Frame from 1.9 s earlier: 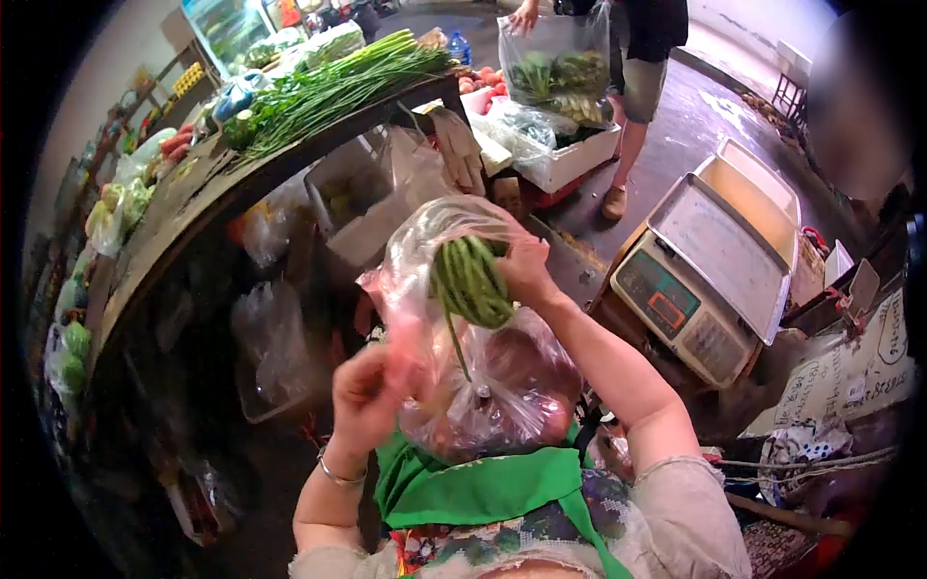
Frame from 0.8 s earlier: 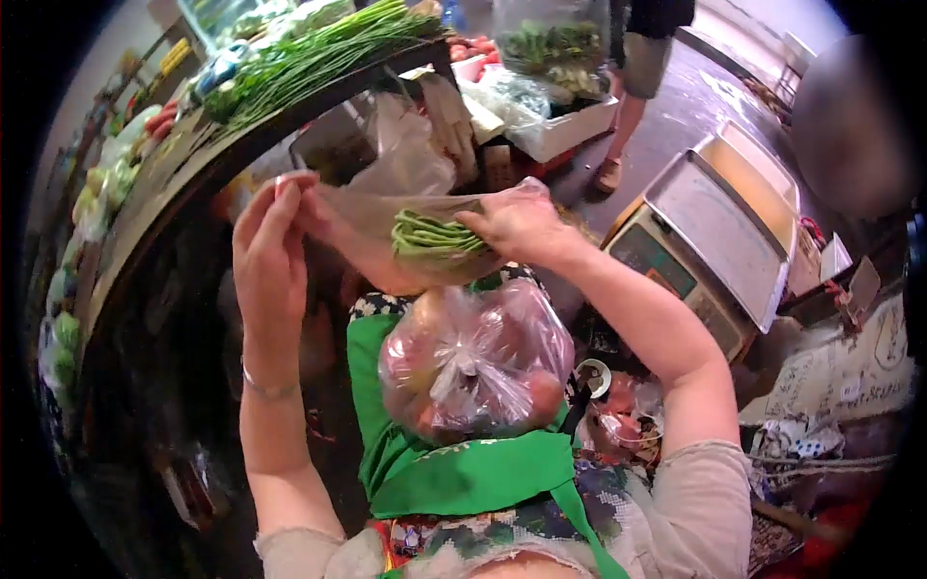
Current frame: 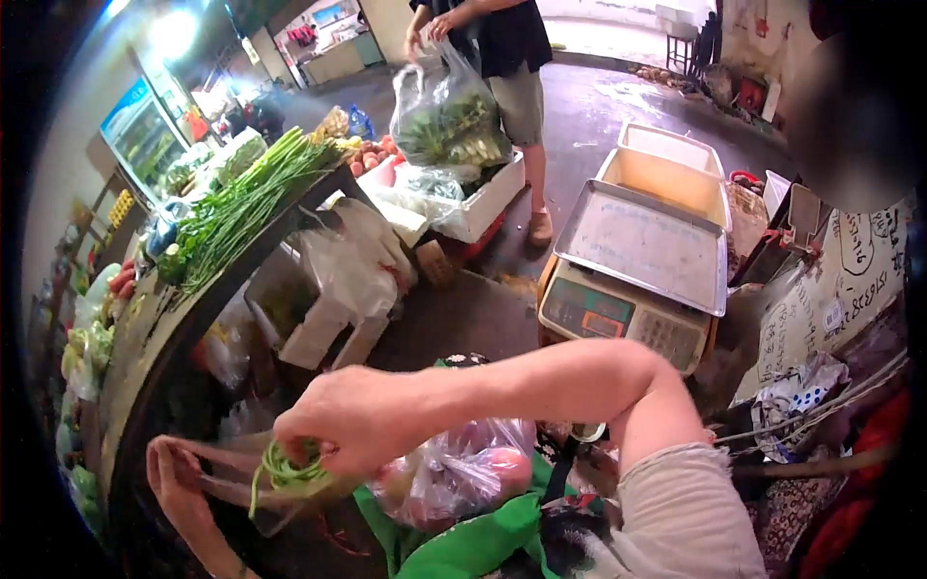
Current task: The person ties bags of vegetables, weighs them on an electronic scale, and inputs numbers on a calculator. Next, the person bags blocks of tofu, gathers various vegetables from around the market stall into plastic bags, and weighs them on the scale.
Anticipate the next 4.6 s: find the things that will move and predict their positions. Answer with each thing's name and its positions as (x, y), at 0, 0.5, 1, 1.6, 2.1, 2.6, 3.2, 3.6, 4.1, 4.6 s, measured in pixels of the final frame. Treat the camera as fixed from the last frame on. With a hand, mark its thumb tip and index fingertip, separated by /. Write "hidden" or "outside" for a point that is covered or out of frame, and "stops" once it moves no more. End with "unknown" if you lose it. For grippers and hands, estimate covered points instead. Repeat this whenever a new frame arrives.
coiled bunch of long green beans: (294, 470) (325, 499) (338, 496) (351, 493) (342, 492) (344, 482) (344, 481) (343, 483) (350, 487) (352, 490)
thin pink plastic bag: (253, 478) (313, 495) (341, 422) (343, 487) (340, 489) (341, 477) (338, 474) (338, 475) (348, 483) (347, 486)
left hand: (161, 440)/(170, 433) (299, 489)/(255, 435) (277, 446)/(296, 425) (270, 449)/(296, 452) (309, 463)/(306, 459) (297, 454)/(290, 464) (312, 476)/(315, 495) (315, 456)/(309, 446) (319, 455)/(321, 462) (326, 465)/(319, 469)
right hand: (328, 461)/(311, 450) (279, 471)/(259, 464) (303, 502)/(282, 496) (302, 446)/(308, 440) (286, 447)/(285, 446) (277, 445)/(308, 453) (306, 431)/(325, 430) (311, 445)/(315, 439) (324, 458)/(320, 445) (323, 455)/(317, 453)

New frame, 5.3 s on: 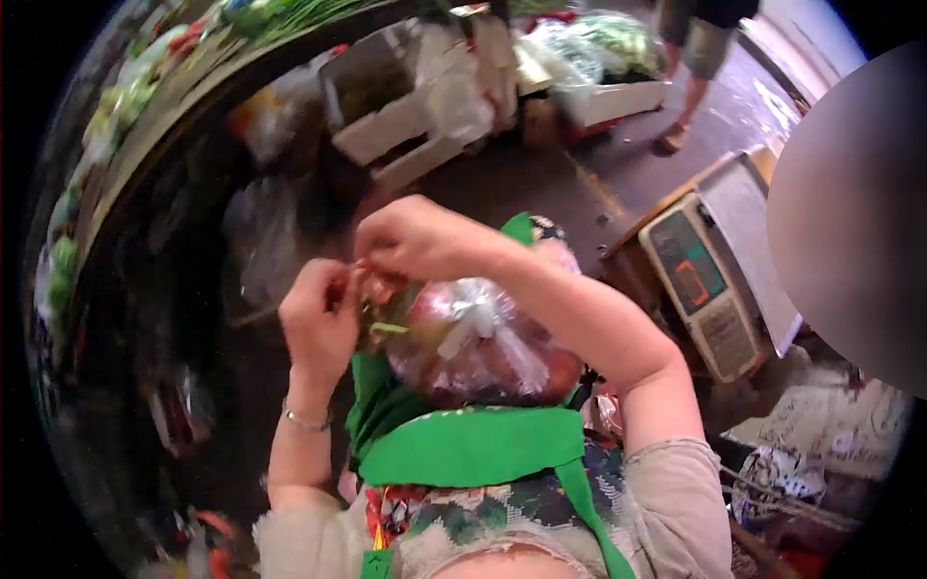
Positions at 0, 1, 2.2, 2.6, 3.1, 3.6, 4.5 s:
coiled bunch of long green beans: (385, 321) (376, 330) (464, 358) (473, 364) (470, 362) (471, 360) hidden
thin pink plastic bag: (384, 311) (361, 322) (477, 351) (486, 358) (481, 355) (484, 355) hidden
clear plastic bag: hidden hidden hidden hidden (651, 394) (654, 388) (601, 213)
left hand: (357, 281)/(351, 279) (319, 271)/(353, 251) (457, 273)/(457, 223) (519, 288)/(515, 244) (519, 281)/(506, 238) (520, 280)/(511, 237) (578, 248)/(588, 163)
right hand: (379, 256)/(372, 259) (371, 288)/(374, 275) (608, 378)/(611, 372) (574, 427)/(572, 425) (623, 389)/(626, 386) (647, 364)/(640, 365) (660, 147)/(643, 168)

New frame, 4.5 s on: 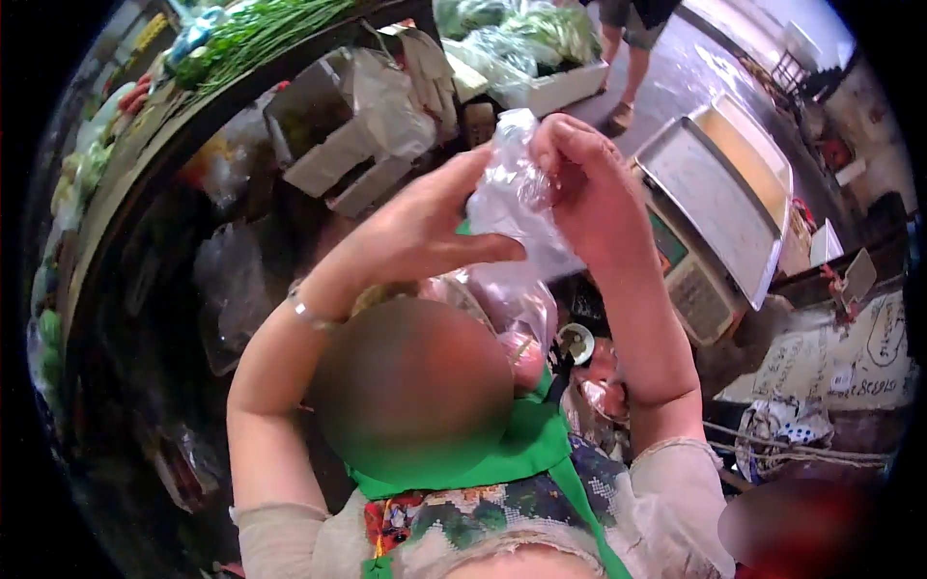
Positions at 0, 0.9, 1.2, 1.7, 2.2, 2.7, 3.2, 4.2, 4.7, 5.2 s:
clear plastic bag: (519, 203) (435, 129) (480, 156) (456, 156) (426, 155) (456, 171) (457, 138) (476, 161) (540, 102) (589, 62)
left hand: (509, 241)/(509, 158) (389, 120)/(416, 115) (363, 121)/(399, 122) (355, 120)/(384, 111) (332, 125)/(366, 109) (345, 124)/(338, 104) (408, 130)/(425, 138) (368, 151)/(366, 131) (435, 237)/(447, 233) (445, 250)/(453, 251)
right hand: (566, 128)/(551, 151) (527, 193)/(520, 157) (626, 168)/(604, 152) (570, 189)/(545, 168) (543, 164)/(530, 158) (520, 154)/(519, 162) (474, 146)/(500, 145) (549, 90)/(547, 106) (619, 53)/(603, 51) (659, 53)/(640, 43)

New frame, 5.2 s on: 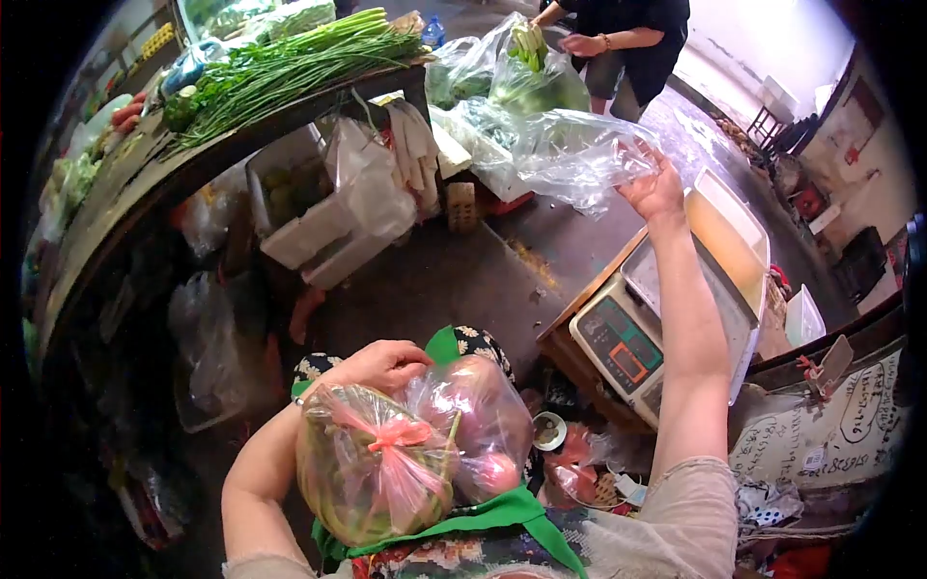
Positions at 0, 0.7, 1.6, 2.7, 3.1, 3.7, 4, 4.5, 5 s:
clear plastic bag: (579, 159) (610, 153) (621, 141) (636, 137) (633, 138) (637, 139) (561, 14) stops
right hand: (653, 151)/(634, 138) (667, 152)/(648, 140) (669, 152)/(649, 138) (671, 154)/(651, 140) (671, 156)/(648, 139) (671, 156)/(649, 139) (665, 154)/(647, 141) (484, 279)/(463, 262) (395, 398)/(374, 362)

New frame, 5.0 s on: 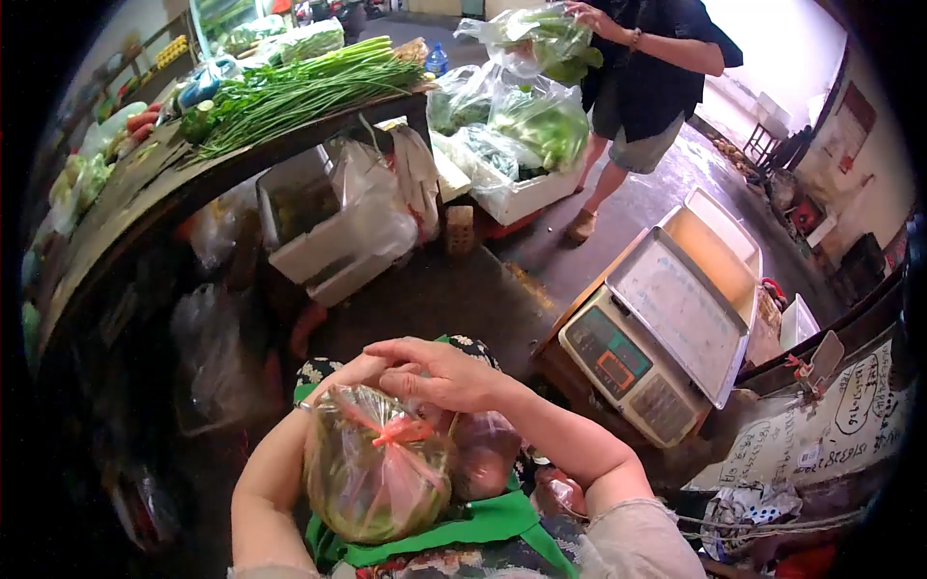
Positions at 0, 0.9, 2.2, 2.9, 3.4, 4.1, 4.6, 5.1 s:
right hand: (389, 383)/(372, 354) (391, 382)/(378, 360) (399, 377)/(388, 358) stops

